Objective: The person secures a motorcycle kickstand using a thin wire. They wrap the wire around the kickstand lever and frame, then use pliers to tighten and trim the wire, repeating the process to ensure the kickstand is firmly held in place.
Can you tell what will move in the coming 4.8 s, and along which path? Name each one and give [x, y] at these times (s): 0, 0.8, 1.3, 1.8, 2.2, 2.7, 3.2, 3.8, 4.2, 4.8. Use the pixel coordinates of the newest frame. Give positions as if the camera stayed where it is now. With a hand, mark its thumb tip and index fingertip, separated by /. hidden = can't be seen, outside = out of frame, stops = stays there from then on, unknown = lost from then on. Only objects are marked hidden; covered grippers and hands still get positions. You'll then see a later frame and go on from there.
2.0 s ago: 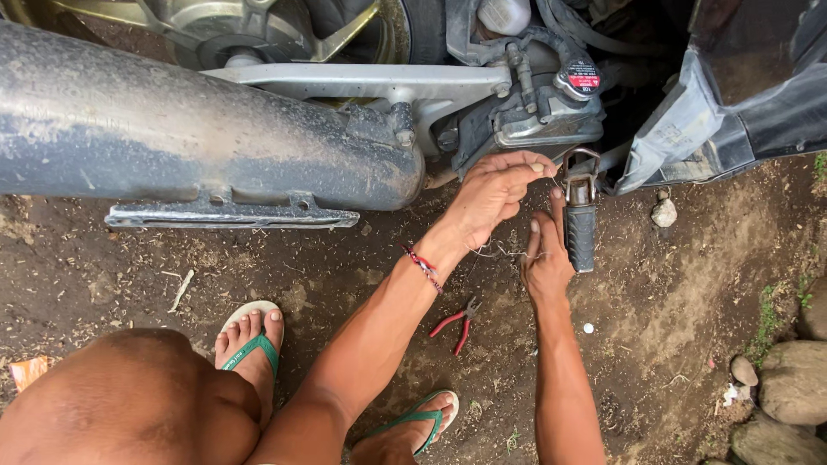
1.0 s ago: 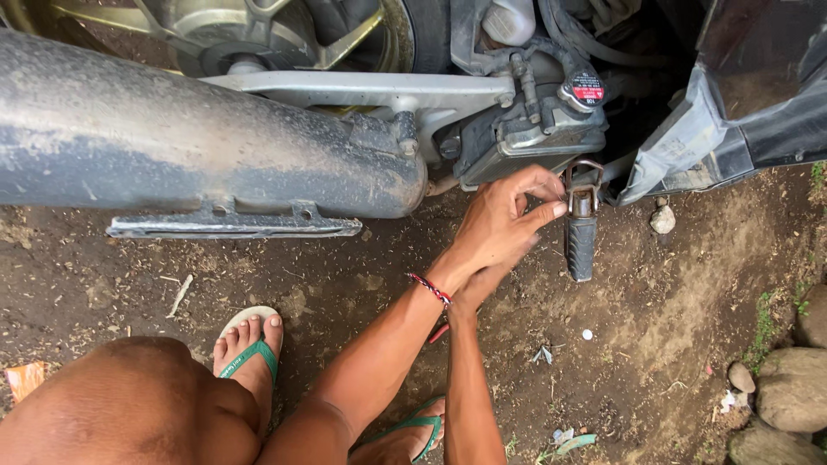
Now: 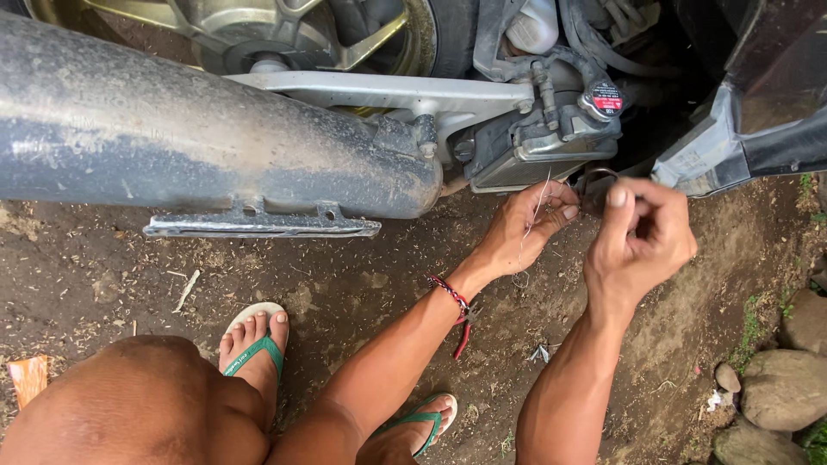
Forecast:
thin silver wire: [531, 226] [532, 259] [533, 238] [537, 244] [513, 236] [512, 234] [521, 226] [532, 261] [553, 272] [538, 266]
folding lever with black rubber grip: [600, 196] [593, 244] [599, 222] [594, 218] [593, 240] stops
left hand: [573, 212]/[572, 205] [576, 232]/[572, 218] [575, 222]/[572, 215] [574, 221]/[572, 210] [550, 223]/[551, 214] [541, 209]/[542, 194] [561, 204]/[565, 192] [564, 213]/[563, 210] [573, 218]/[570, 215] [568, 219]/[566, 217]
right hand: [625, 183]/[623, 193] [597, 267]/[608, 261] [625, 230]/[698, 206] [617, 211]/[694, 183] [752, 396]/outside [657, 228]/[715, 188] [627, 218]/[688, 190] [696, 249]/[706, 207] [696, 257]/[684, 211] [564, 260]/[561, 243]

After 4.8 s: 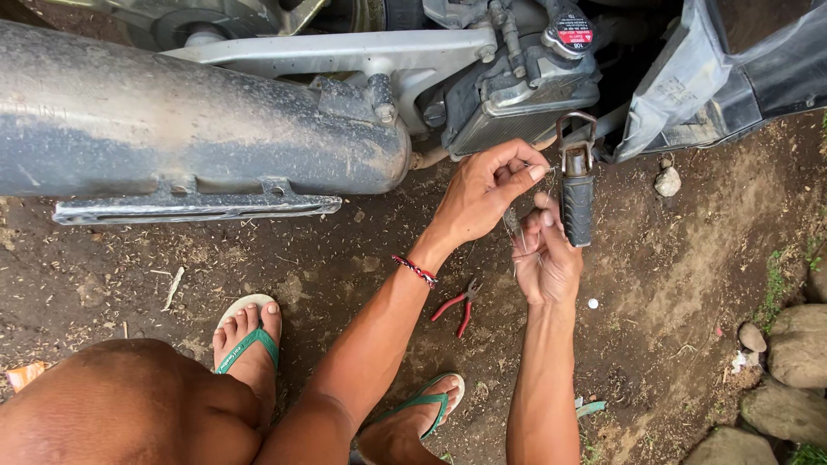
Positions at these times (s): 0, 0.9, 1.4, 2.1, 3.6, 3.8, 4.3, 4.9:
red-handled pliers: [460, 304] [460, 304] [460, 304] [476, 307] [512, 198] [511, 189] [525, 199] [507, 205]
thin silver wire: [516, 230] [504, 239] [513, 226] [516, 239] [494, 206] [484, 215] [488, 210] [559, 285]
left hand: [540, 174]/[540, 173] [534, 175]/[540, 182] [536, 183]/[545, 178] [526, 195]/[542, 179] [507, 194]/[515, 215] [503, 198]/[508, 218] [498, 198]/[503, 219] [482, 196]/[475, 191]
right hand: [545, 221]/[541, 203] [512, 215]/[503, 199] [451, 302]/[491, 302] [460, 317]/[481, 315] [507, 202]/[518, 176] [509, 189]/[516, 169] [522, 193]/[524, 179] [519, 179]/[499, 197]

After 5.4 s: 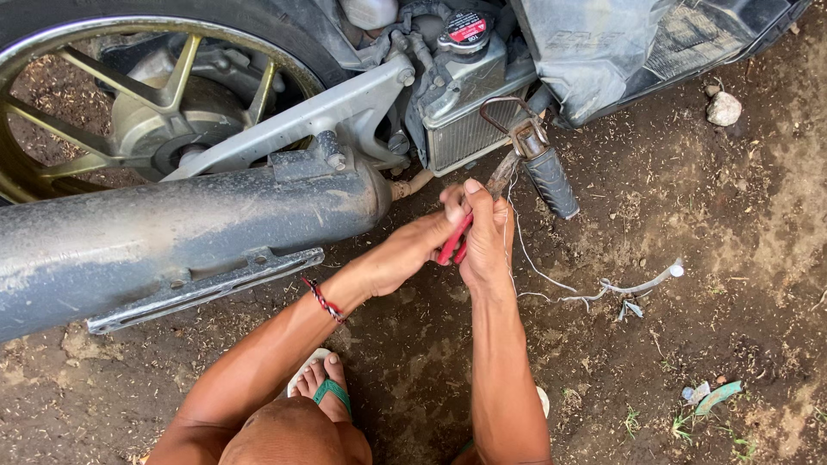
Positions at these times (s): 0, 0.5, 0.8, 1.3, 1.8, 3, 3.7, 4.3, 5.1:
red-handled pliers: [478, 211] [478, 203] [470, 200] [465, 202] [470, 190] [458, 183] [466, 209] [471, 216] [468, 216]
thin silver wire: [536, 274] [525, 286] [483, 282] [472, 261] [501, 275] [429, 158] [431, 174] stops
folding lever with black rubber grip: [547, 174] [547, 174] [547, 173] [525, 148] [504, 117] [510, 106] stops
left hand: [460, 212]/[476, 233] [445, 187]/[479, 226] [440, 182]/[478, 238] [440, 182]/[469, 236] [456, 199]/[463, 232] [473, 193]/[439, 180] [465, 212]/[469, 202] [460, 200]/[502, 218] [460, 194]/[496, 221]
right hand: [473, 183]/[462, 202] [471, 184]/[458, 163] [529, 203]/[587, 171] [485, 145]/[514, 124] [470, 114]/[512, 108] [476, 111]/[519, 111] [480, 112]/[527, 117] [473, 111]/[513, 114] [469, 109]/[513, 114]

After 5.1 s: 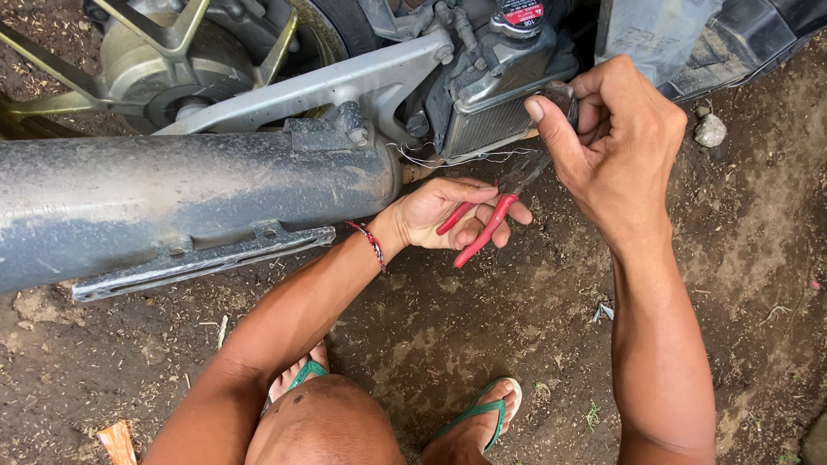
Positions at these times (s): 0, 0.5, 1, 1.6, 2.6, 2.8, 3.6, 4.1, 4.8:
red-handled pliers: [494, 209] [494, 198] [496, 201] [510, 196] [491, 177] [499, 176] [461, 170] [441, 180] [444, 192]
thin silver wire: [459, 159] [450, 135] [448, 152] [455, 157] [531, 243] [513, 249] [467, 185] [442, 197] [470, 201]
folding lever with black rubber grip: [560, 102] [552, 103] [553, 105] [557, 108] [568, 118] [567, 113] [558, 108] [563, 144] [570, 161]
left hand: [489, 186]/[522, 217] [485, 178]/[520, 210] [478, 179]/[517, 206] [509, 176]/[511, 217] [523, 187]/[488, 185] [521, 188]/[504, 211] [462, 168]/[486, 161] [455, 190]/[473, 172] [465, 199]/[473, 193]
right hand: [532, 97]/[580, 109] [527, 101]/[572, 104] [530, 105]/[572, 116] [537, 108]/[579, 121] [552, 116]/[598, 128] [550, 112]/[594, 126] [541, 101]/[579, 115] [556, 148]/[583, 151] [567, 184]/[585, 161]

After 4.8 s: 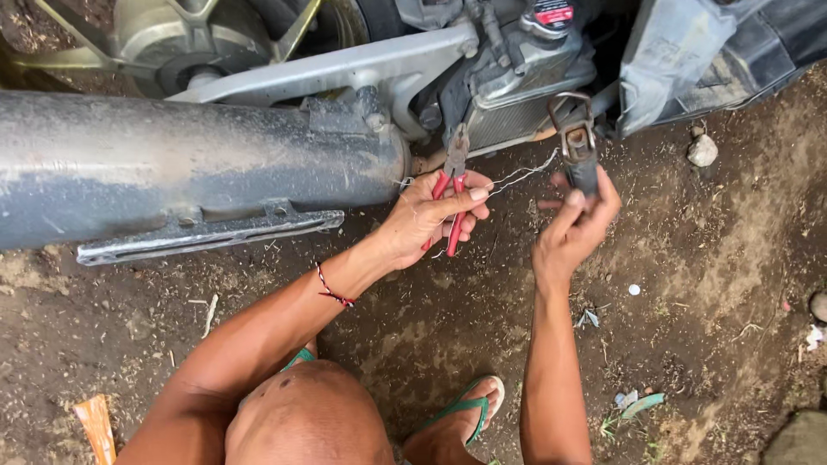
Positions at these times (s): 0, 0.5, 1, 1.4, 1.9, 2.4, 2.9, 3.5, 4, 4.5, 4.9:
red-handled pliers: [451, 187] [456, 194] [443, 155] [426, 258] [416, 315] stops
thin silver wire: [485, 196] [470, 211] [425, 192] [480, 202] [512, 221] [563, 172] [456, 158] hidden hidden hidden [427, 123]
folding lever with black rubber grip: [581, 165] [581, 170] [588, 107] [569, 119] [569, 119] [569, 119] [569, 119] [576, 114] [581, 146] [584, 164] [580, 160]
left hand: [480, 194]/[487, 188] [486, 206]/[489, 207] [457, 154]/[475, 156] [418, 245]/[436, 255] [486, 245]/[475, 243] [573, 181]/[553, 162] [574, 151]/[568, 143] [547, 150]/[558, 151] [546, 147]/[558, 142] [550, 139]/[557, 148] [537, 128]/[533, 123]
right hand: [578, 188]/[597, 167] [574, 187]/[584, 188] [573, 86]/[610, 127] [599, 151]/[582, 169] [532, 189]/[525, 178] [510, 200]/[545, 176] [577, 197]/[582, 181] [585, 137]/[602, 107] [562, 146]/[567, 152] [613, 189]/[607, 171] [607, 171]/[601, 149]

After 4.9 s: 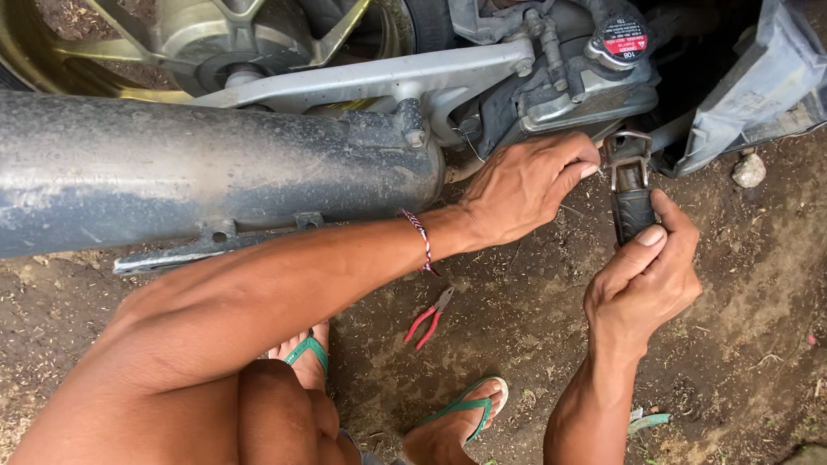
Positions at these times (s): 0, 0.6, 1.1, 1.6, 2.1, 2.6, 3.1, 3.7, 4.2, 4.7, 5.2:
thin silver wire: [470, 146] [524, 202] [573, 252] [576, 254] [579, 256] [581, 259] [583, 255] [584, 241] [593, 259] [575, 253] [590, 280]
left hand: [590, 167]/[585, 159] [598, 211]/[598, 193] [606, 189]/[599, 189] [607, 171]/[596, 166] [595, 201]/[600, 180] [579, 203]/[582, 193] [603, 169]/[606, 179] [587, 166]/[594, 175] [588, 205]/[595, 209] [568, 255]/[580, 259] [577, 289]/[576, 284]
right hand: [665, 229]/[660, 200] [664, 226]/[662, 196] [621, 213]/[668, 203] [620, 204]/[656, 222] [612, 195]/[657, 216] [669, 204]/[667, 217] [685, 204]/[662, 198] [674, 204]/[650, 194] [666, 196]/[643, 197] [637, 234]/[600, 221] [616, 252]/[598, 237]

